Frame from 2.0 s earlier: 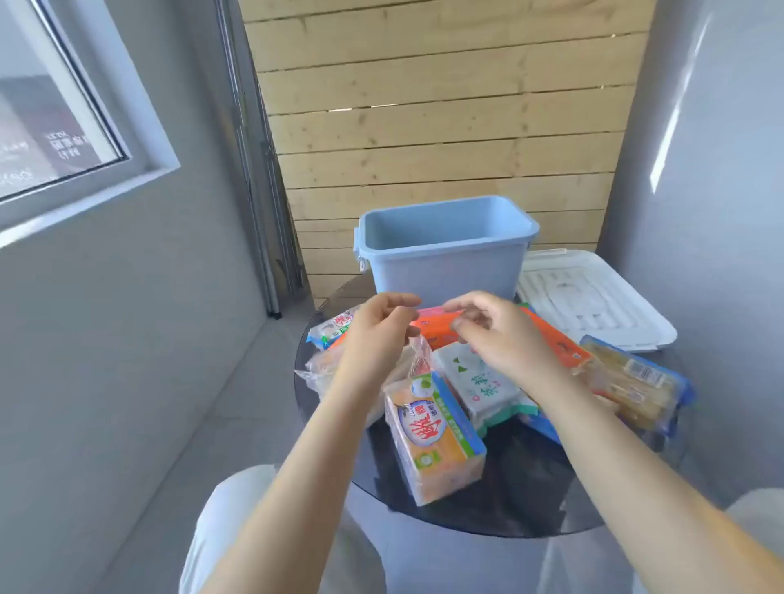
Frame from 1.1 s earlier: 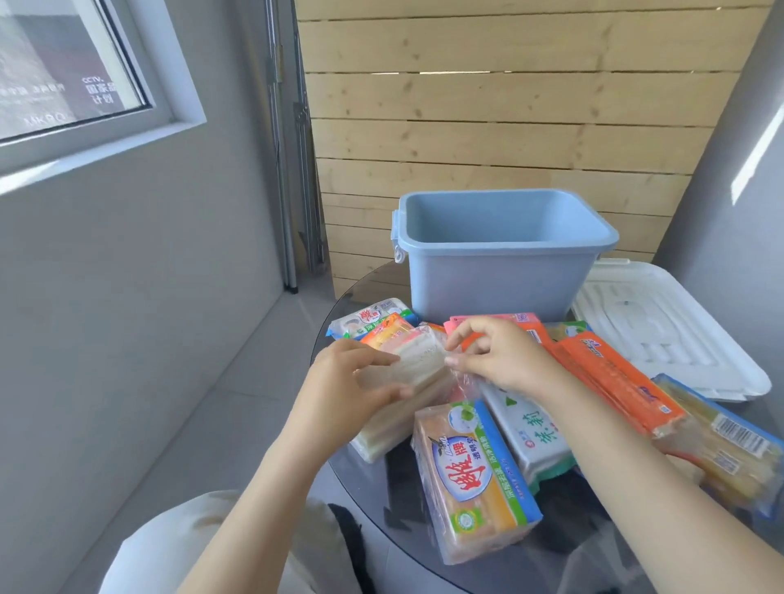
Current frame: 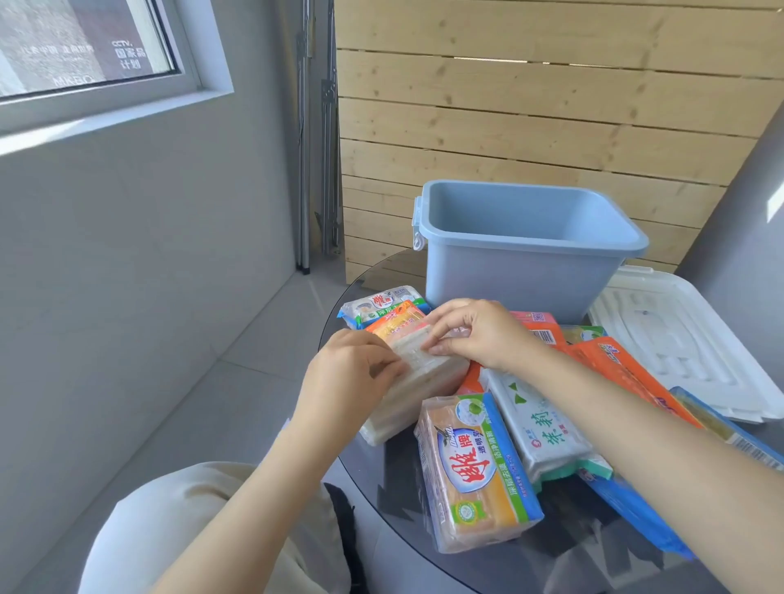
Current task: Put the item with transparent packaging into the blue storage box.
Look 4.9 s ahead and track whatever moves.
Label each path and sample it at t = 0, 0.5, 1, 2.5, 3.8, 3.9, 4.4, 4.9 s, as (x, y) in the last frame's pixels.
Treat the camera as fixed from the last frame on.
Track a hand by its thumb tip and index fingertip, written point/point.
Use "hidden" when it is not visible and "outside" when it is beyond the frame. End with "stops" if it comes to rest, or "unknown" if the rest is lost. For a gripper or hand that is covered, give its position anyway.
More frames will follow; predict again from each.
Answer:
white soap pack in transparent wrap: (414, 380) (411, 378) (418, 303) (477, 248) (476, 255) (476, 254) (492, 228) (492, 228)
orange soap multipack with yellow label: (630, 381) (630, 381) (630, 381) (630, 381) (630, 381) (630, 381) (630, 381) (611, 399)
left hand: (403, 364)/(397, 365) (409, 390)/(397, 362) (411, 283)/(404, 262) (460, 250)/(466, 231) (451, 257)/(454, 237) (451, 257)/(455, 237) (510, 212)/(502, 214) (582, 359)/(594, 339)
right hand: (422, 350)/(419, 345) (436, 367)/(418, 348) (448, 279)/(440, 263) (495, 245)/(486, 234) (505, 257)/(488, 241) (508, 253)/(487, 240) (549, 219)/(531, 213) (583, 374)/(577, 325)

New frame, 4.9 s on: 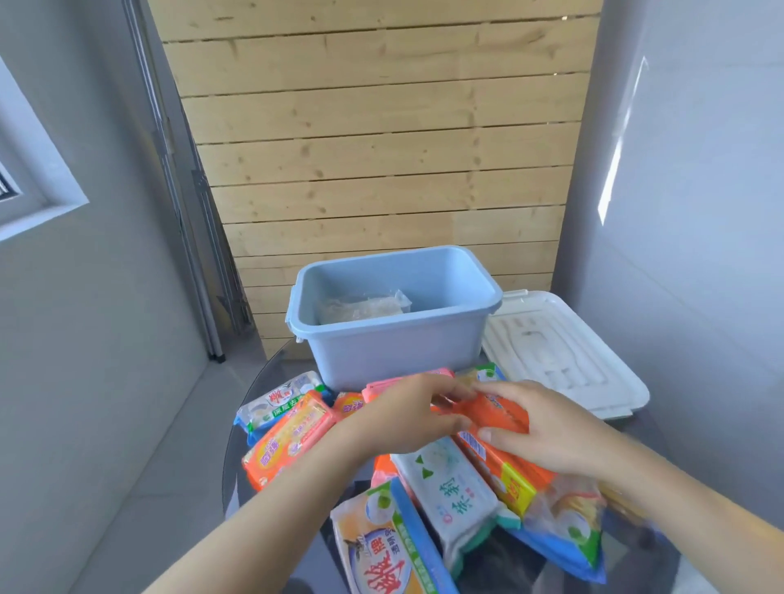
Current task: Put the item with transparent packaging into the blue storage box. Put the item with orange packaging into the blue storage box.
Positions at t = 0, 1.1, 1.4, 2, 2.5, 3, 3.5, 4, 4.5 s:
orange soap multipack with yellow label: (505, 447) (492, 327) (458, 262) (447, 263) (450, 273) (438, 282) (429, 298) (428, 312) (432, 322)
left hand: (470, 417)/(479, 392) (460, 291)/(473, 259) (425, 228)/(437, 209) (405, 263)/(406, 269) (397, 295)/(410, 304) (388, 315)/(386, 299) (399, 309)/(388, 292) (406, 319)/(393, 296) (409, 311)/(400, 318)
right hand: (474, 433)/(462, 381) (489, 313)/(483, 257) (452, 244)/(439, 210) (435, 258)/(417, 235) (433, 270)/(435, 257) (422, 281)/(405, 254) (423, 299)/(399, 270) (428, 317)/(401, 286) (436, 317)/(431, 300)

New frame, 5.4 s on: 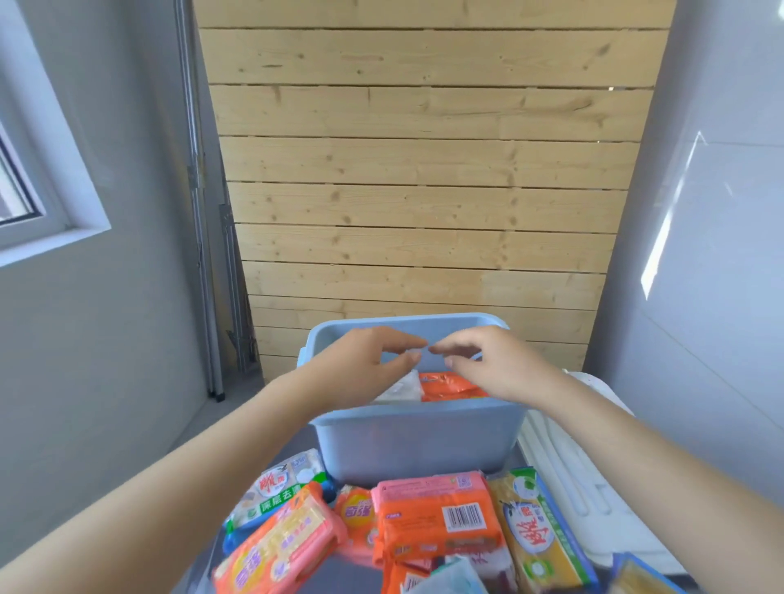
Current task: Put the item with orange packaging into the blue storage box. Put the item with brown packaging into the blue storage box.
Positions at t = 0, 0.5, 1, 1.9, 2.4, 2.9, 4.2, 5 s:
brown soap pack with blue edge: hidden outside outside (323, 538) (394, 357) (378, 392) (375, 405) (363, 413)
left hand: (419, 351)/(430, 342) (317, 522)/(344, 494) outside (257, 456)/(265, 493) (342, 317)/(336, 335) (360, 346)/(343, 366) (401, 383)/(372, 390) (389, 421)/(383, 404)
right hand: (445, 355)/(426, 347) (391, 527)/(368, 508) outside (346, 531)/(352, 490) (406, 306)/(406, 332) (401, 367)/(394, 385) (398, 383)/(403, 402) (388, 410)/(391, 418)

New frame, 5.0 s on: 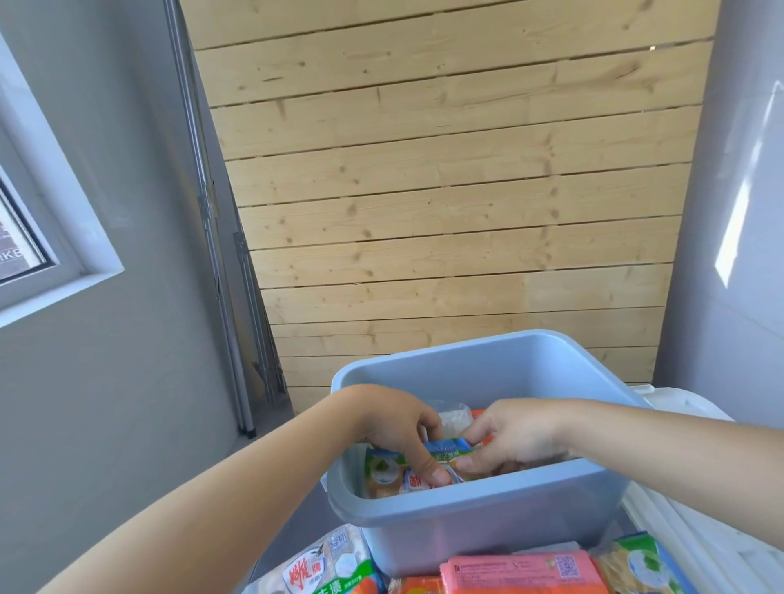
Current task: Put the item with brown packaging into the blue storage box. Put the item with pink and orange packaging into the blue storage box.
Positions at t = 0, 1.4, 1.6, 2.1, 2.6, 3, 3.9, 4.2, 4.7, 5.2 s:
brown soap pack with blue edge: (416, 472) (420, 487) (425, 486) (424, 473) stops
pink and orange soap bar: (521, 574) (521, 574) (521, 574) (521, 574) (521, 574) (522, 579) outside outside (566, 568) (453, 368)
white and green soap bar: outside outside outside outside outside outside outside outside outside (461, 428)
left hand: (450, 480)/(440, 456) (431, 479)/(395, 447) (432, 477)/(393, 447) (451, 435)/(407, 428) (558, 579)/(555, 551) outside/(491, 534) outside outside (567, 589)/(537, 533) (436, 356)/(415, 369)
right hand: (448, 465)/(450, 473) (456, 488)/(459, 461) (447, 485)/(470, 460) (437, 447)/(456, 432) (598, 575)/(573, 541) outside/(556, 549) outside outside outside (485, 345)/(493, 341)

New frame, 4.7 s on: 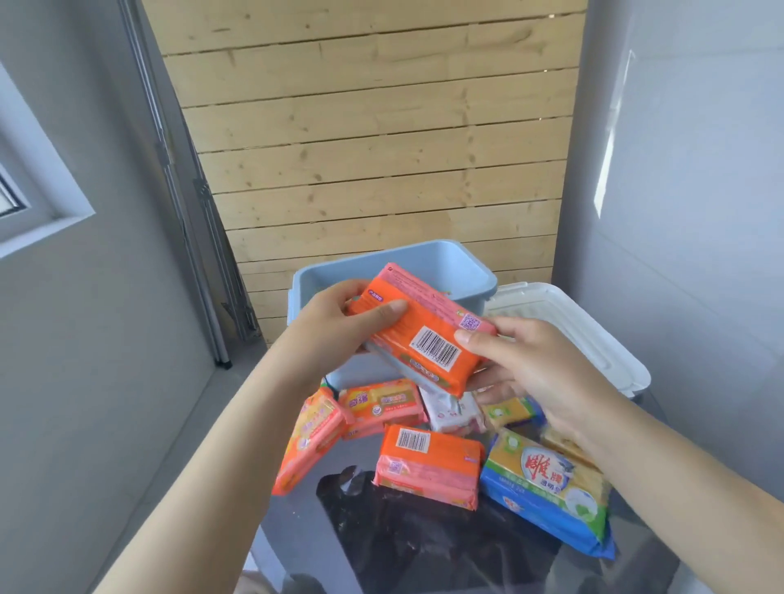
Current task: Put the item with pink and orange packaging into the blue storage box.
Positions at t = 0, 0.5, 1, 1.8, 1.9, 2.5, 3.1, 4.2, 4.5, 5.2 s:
pink and orange soap bar: (420, 328) (376, 257) (364, 282) (350, 283) stops
white and green soap bar: (410, 371) (380, 291) (359, 316) (352, 311) stops
pink and orange soap bar: (309, 437) (309, 437) (309, 437) (309, 437) (309, 437) (308, 430) (277, 379) (276, 407) (263, 419) (344, 257)
white soap bar in blue and green wrap: (288, 396) (288, 396) (288, 396) (288, 396) (288, 396) (288, 396) (288, 396) (287, 440) (270, 454) (349, 294)
left hand: (400, 304)/(397, 297) (360, 241)/(349, 254) (346, 272)/(335, 266) (330, 265)/(331, 264) (320, 270)/(325, 266) (310, 424)/(297, 395) (277, 400)/(266, 348) (248, 398)/(236, 401) (236, 413)/(242, 427) (322, 236)/(306, 236)
right hand: (454, 334)/(449, 331) (392, 234)/(399, 234) (370, 270)/(375, 280) (376, 252)/(388, 264) (377, 248)/(375, 243) (322, 394)/(329, 394) (302, 373)/(291, 372) (289, 390)/(303, 396) (277, 399)/(292, 403) (367, 243)/(379, 248)

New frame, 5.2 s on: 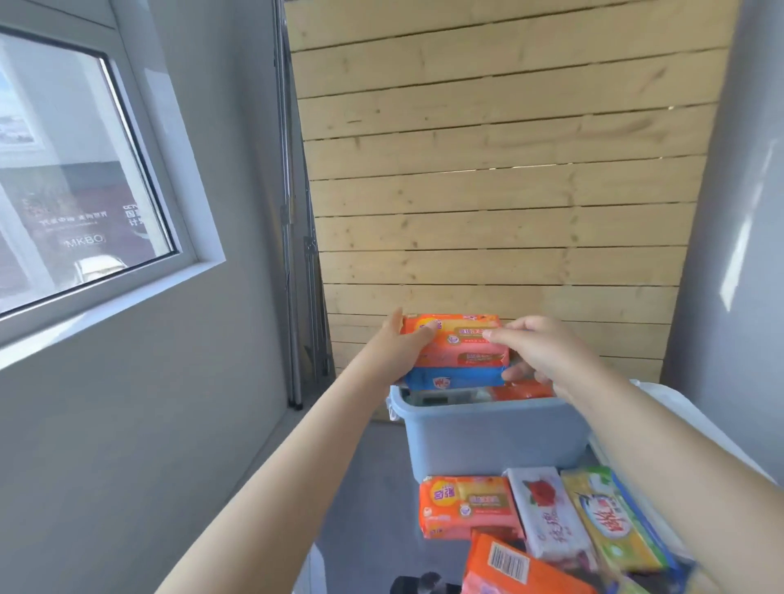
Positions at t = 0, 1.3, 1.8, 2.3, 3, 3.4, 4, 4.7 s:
pink and orange soap bar: (454, 340) (474, 388) (453, 391) stops
pink and orange soap bar: (517, 571) (517, 571) outside outside (470, 483) (461, 484) (450, 499) (523, 336)
pink and orange soap bar: (469, 506) (469, 506) (469, 506) (469, 506) (469, 506) (463, 520) (455, 550) (537, 371)
left hand: (438, 319)/(416, 314) (459, 373)/(457, 373) (521, 521)/(512, 509) (502, 566)/(481, 535) (446, 473)/(417, 455) (437, 477)/(432, 489) (426, 492)/(423, 514) (502, 335)/(490, 356)
right hand: (482, 331)/(493, 338) (483, 370)/(499, 377) (530, 563)/(537, 543) outside/(535, 548) (495, 506)/(501, 452) (492, 508)/(495, 456) (486, 504)/(485, 471) (562, 333)/(558, 308)

